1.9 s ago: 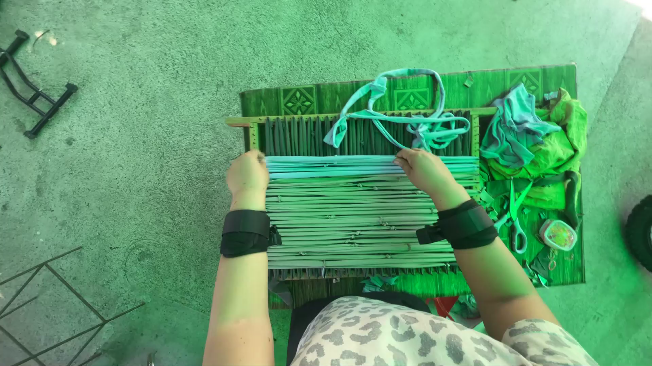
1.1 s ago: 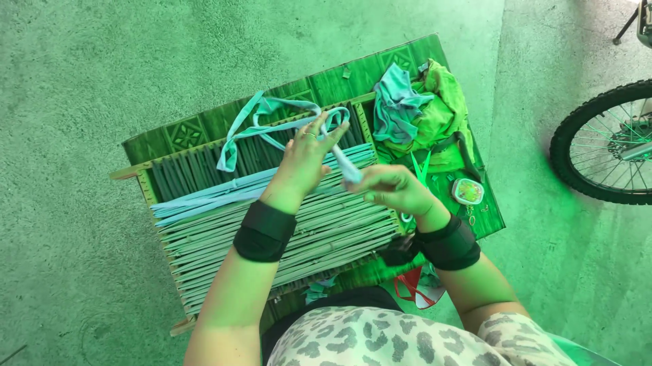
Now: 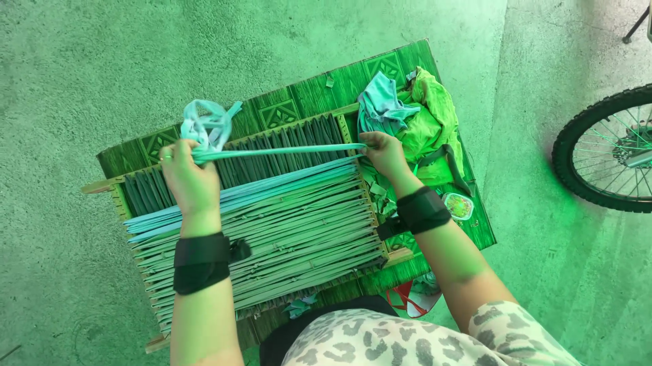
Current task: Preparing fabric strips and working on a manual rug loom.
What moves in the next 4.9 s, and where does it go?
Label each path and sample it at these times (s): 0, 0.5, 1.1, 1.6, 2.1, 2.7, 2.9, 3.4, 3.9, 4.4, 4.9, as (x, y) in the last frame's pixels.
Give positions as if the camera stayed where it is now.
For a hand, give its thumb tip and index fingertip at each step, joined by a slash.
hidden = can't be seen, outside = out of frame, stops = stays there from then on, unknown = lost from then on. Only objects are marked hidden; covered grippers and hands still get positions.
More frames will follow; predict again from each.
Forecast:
long light blue fabric strip: (212, 137) (198, 165) (215, 208) (248, 144) (274, 182) (268, 187) (269, 180) (283, 177) (291, 176) (278, 172) (288, 178)
left hand: (202, 152)/(190, 145) (187, 206)/(179, 186) (207, 241)/(208, 234) (176, 213)/(178, 197) (122, 226)/(123, 211) (130, 238)/(134, 230) (134, 224)/(134, 221) (137, 221)/(132, 220) (155, 216)/(153, 214) (137, 211)/(131, 212) (141, 222)/(141, 217)
right hand: (360, 149)/(359, 136) (349, 132)/(347, 125) (232, 195)/(227, 195) (333, 73)/(318, 64) (362, 144)/(361, 118) (142, 215)/(150, 212) (134, 207)/(136, 205) (153, 204)/(148, 202) (164, 207)/(165, 203) (149, 193)/(148, 190) (163, 207)/(155, 200)

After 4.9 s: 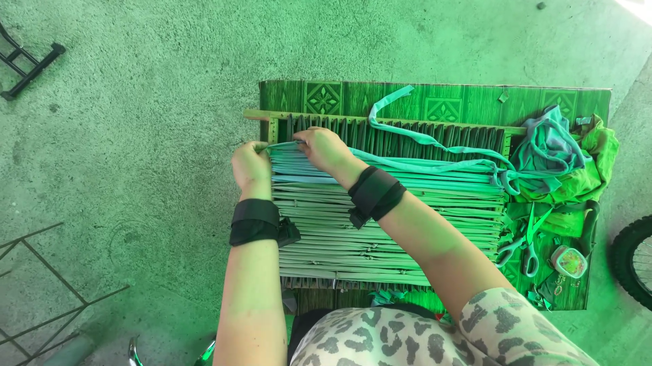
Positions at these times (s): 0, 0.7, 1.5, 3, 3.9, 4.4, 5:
long light blue fabric strip: (438, 165) (403, 133) (526, 193) (279, 153) (333, 120) (369, 117) (417, 85)
left hand: (264, 152)/(265, 147) (314, 154)/(309, 142) (503, 206)/(540, 202) (260, 169)/(260, 160) (260, 135)/(258, 129) (275, 141)/(275, 135) (325, 115)/(321, 82)
right hand: (300, 146)/(294, 136) (433, 135)/(429, 129) (552, 271)/(538, 275) (396, 122)/(384, 109) (389, 119)/(382, 113) (450, 133)/(457, 128) (500, 105)/(559, 61)

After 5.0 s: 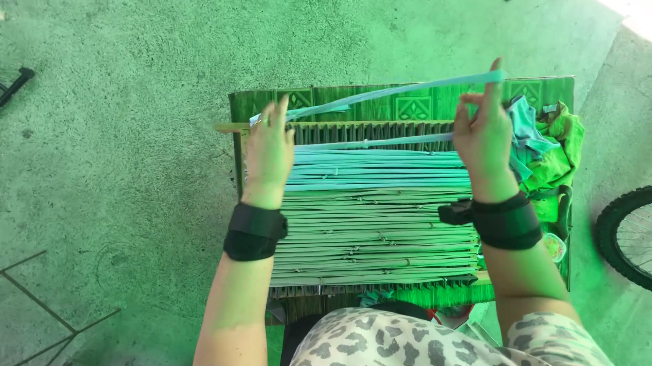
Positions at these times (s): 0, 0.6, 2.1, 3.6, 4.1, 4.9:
long light blue fabric strip: (377, 95) (360, 121) (331, 172) (345, 145) (352, 162) (341, 154)
left hand: (292, 131)/(284, 99) (302, 81)/(302, 88) (390, 208)/(388, 198) (397, 210)/(392, 190) (407, 258)/(420, 253) (231, 150)/(229, 155)
right hand: (459, 108)/(507, 63) (449, 177)/(439, 169) (468, 144)/(466, 132) (465, 143)/(469, 143) (375, 180)/(357, 168) (363, 190)/(359, 166)

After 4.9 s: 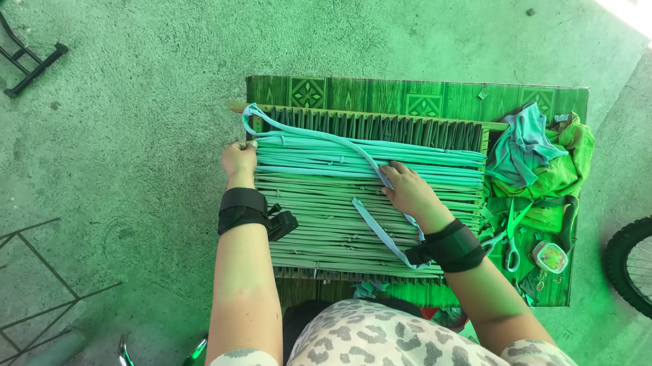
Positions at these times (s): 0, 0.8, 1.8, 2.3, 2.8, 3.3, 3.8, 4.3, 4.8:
long light blue fabric strip: (362, 155) (364, 159) (375, 148) (370, 151) (420, 137) (449, 175) (509, 178) (494, 168) (511, 179)
left hand: (255, 141)/(252, 146) (248, 147)/(246, 143) (253, 118)/(247, 110) (248, 118)/(246, 109) (246, 123)/(249, 117) (253, 127)/(254, 120) (259, 123)/(256, 114) (329, 159)/(319, 149) (319, 145)/(322, 134)
right hand: (382, 190)/(380, 165) (384, 185)/(382, 166) (382, 154)/(374, 144) (376, 159)/(367, 151) (432, 144)/(427, 135) (465, 139)/(465, 132) (584, 147)/(589, 139) (536, 132)/(539, 114) (560, 146)/(567, 132)

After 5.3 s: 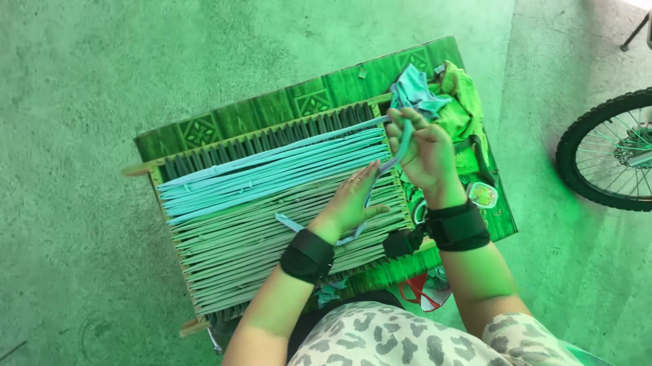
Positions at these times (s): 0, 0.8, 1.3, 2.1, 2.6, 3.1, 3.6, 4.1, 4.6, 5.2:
long light blue fabric strip: (392, 161) (305, 141) (279, 178) (266, 221) (260, 258) (269, 269) outside stops
light blue cloth piece: (416, 94) (416, 94) (416, 94) (483, 110) outside (347, 302) (367, 352) (365, 326) (316, 201) (314, 285)
left hand: (388, 207)/(379, 163) (275, 157)/(283, 156) (232, 221)/(224, 220) (206, 271)/(211, 270) (210, 283)/(209, 275) (218, 282)/(210, 272) (286, 278)/(290, 265) (217, 300)/(210, 293) (319, 226)/(309, 219) (301, 291)/(302, 256)
right hand: (416, 128)/(406, 108) (365, 113)/(369, 111) (389, 96)/(386, 91) (561, 77)/(575, 56) (548, 348)/(606, 312) (401, 230)/(391, 220) (497, 309)/(480, 273) (507, 199)/(491, 204) (363, 199)/(361, 183) (344, 227)/(335, 217)

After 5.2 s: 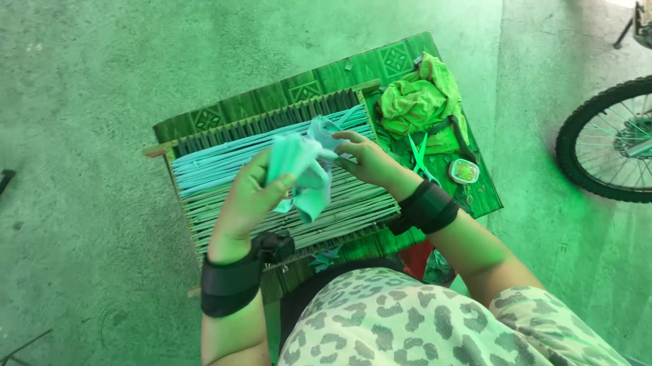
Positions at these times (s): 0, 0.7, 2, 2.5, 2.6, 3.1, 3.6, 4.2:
light blue cloth piece: (304, 168) (287, 215) (281, 219) (314, 216) (330, 203) (287, 211) (284, 204) (282, 184)
left hand: (293, 178)/(296, 155) (282, 239)/(274, 223) (270, 247)/(262, 215) (294, 232)/(292, 221) (285, 236)/(284, 226) (250, 220)/(279, 201) (230, 230)/(256, 195) (268, 213)/(269, 199)
right hand: (339, 163)/(331, 152) (287, 213)/(276, 206) (321, 198)/(318, 198) (338, 200)/(349, 199) (375, 182)/(384, 181) (323, 190)/(323, 190) (334, 178)/(318, 175) (404, 161)/(407, 157)

